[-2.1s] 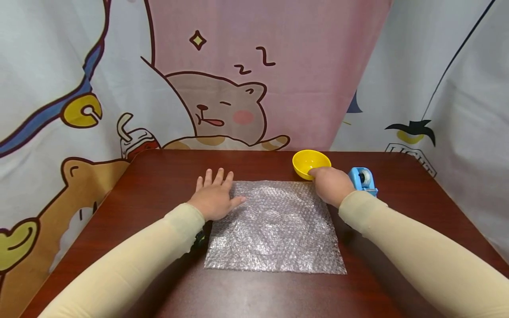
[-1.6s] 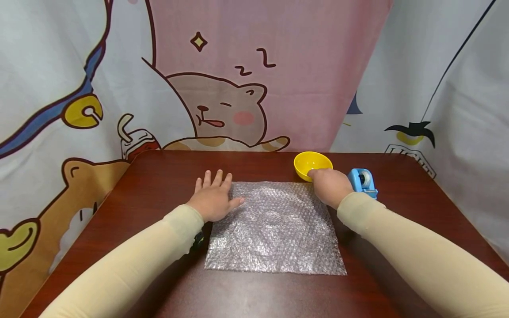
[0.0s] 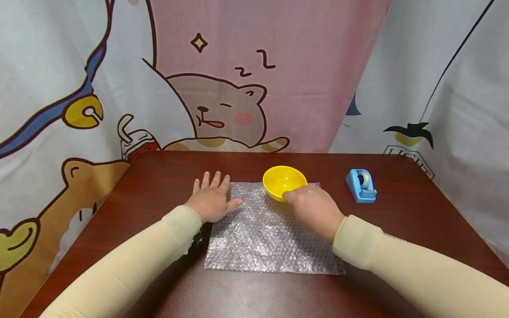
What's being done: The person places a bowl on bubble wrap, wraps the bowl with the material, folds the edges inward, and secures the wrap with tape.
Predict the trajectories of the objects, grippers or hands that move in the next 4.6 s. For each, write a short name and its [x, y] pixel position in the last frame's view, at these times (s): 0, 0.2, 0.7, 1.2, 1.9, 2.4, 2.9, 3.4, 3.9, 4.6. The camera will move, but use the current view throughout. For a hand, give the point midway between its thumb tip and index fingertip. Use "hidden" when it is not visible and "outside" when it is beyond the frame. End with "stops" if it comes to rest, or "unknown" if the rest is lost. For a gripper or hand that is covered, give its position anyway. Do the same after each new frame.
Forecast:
yellow bowl: [284, 183] [279, 190] [273, 200] [269, 208] stops
right hand: [297, 204] [293, 211] [288, 223] [286, 231] [284, 234] stops

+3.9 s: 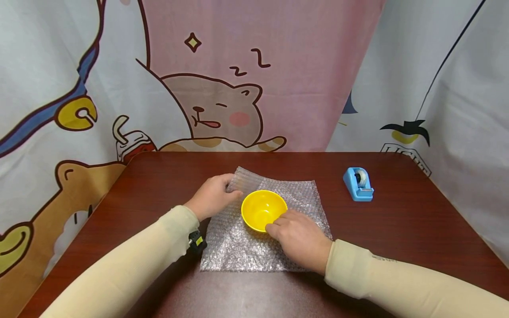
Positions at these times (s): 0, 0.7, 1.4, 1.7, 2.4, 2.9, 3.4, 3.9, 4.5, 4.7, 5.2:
left hand: [250, 190] [266, 203] [272, 213] stops
right hand: [279, 235] [279, 235] [282, 227] [290, 223] [305, 200] [317, 194] [319, 194] [317, 196] [314, 195] [313, 195] [310, 195]

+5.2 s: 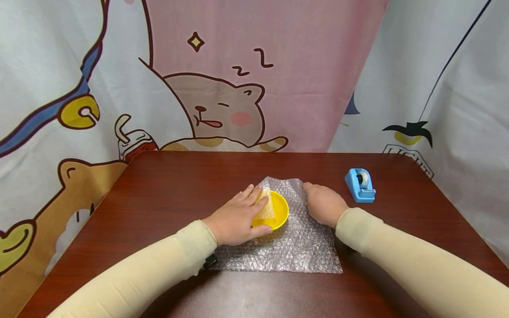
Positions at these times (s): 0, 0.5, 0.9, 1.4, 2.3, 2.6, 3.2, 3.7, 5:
right hand: [311, 195] [312, 188] [318, 184] [303, 197] [286, 203] [284, 208] [277, 213] [275, 216] [285, 225]

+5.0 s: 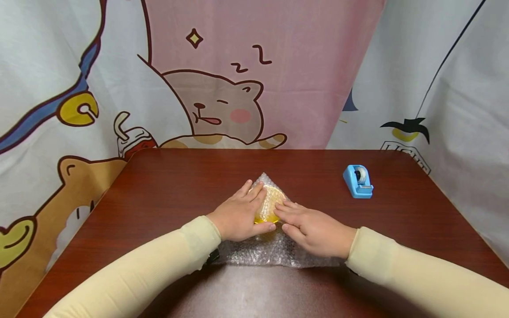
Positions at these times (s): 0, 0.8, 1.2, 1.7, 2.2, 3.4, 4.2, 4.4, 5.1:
right hand: [284, 220] [308, 234] [322, 239] [320, 243] [318, 245] [310, 235] [297, 219] [295, 216] [290, 204]

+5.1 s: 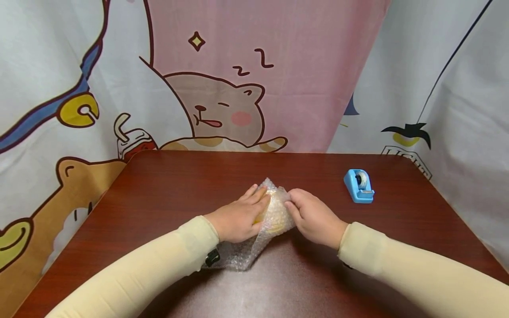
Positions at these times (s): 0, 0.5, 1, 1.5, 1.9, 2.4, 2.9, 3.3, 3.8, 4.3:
bubble wrap sheet: [266, 225] [266, 225] [266, 225] [265, 225] [263, 223] [253, 228] stops
left hand: [272, 209] [270, 207] [268, 200] [270, 200] [267, 205] [245, 219] [235, 224] [233, 227] [230, 228] [225, 240]
right hand: [291, 208] [284, 203] [278, 199] [270, 192] [268, 195] [268, 195] [270, 194] stops

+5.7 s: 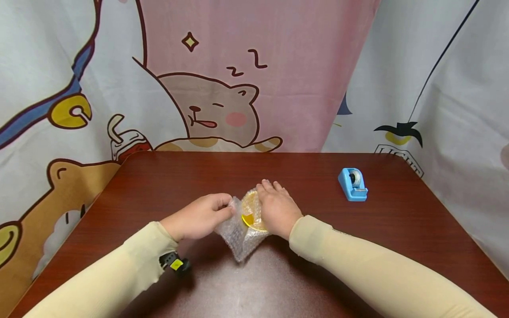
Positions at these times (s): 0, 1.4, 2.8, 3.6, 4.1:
bubble wrap sheet: [249, 223] [254, 221] [258, 218] stops
left hand: [238, 215] [252, 206] [265, 213] [267, 209] [270, 210]

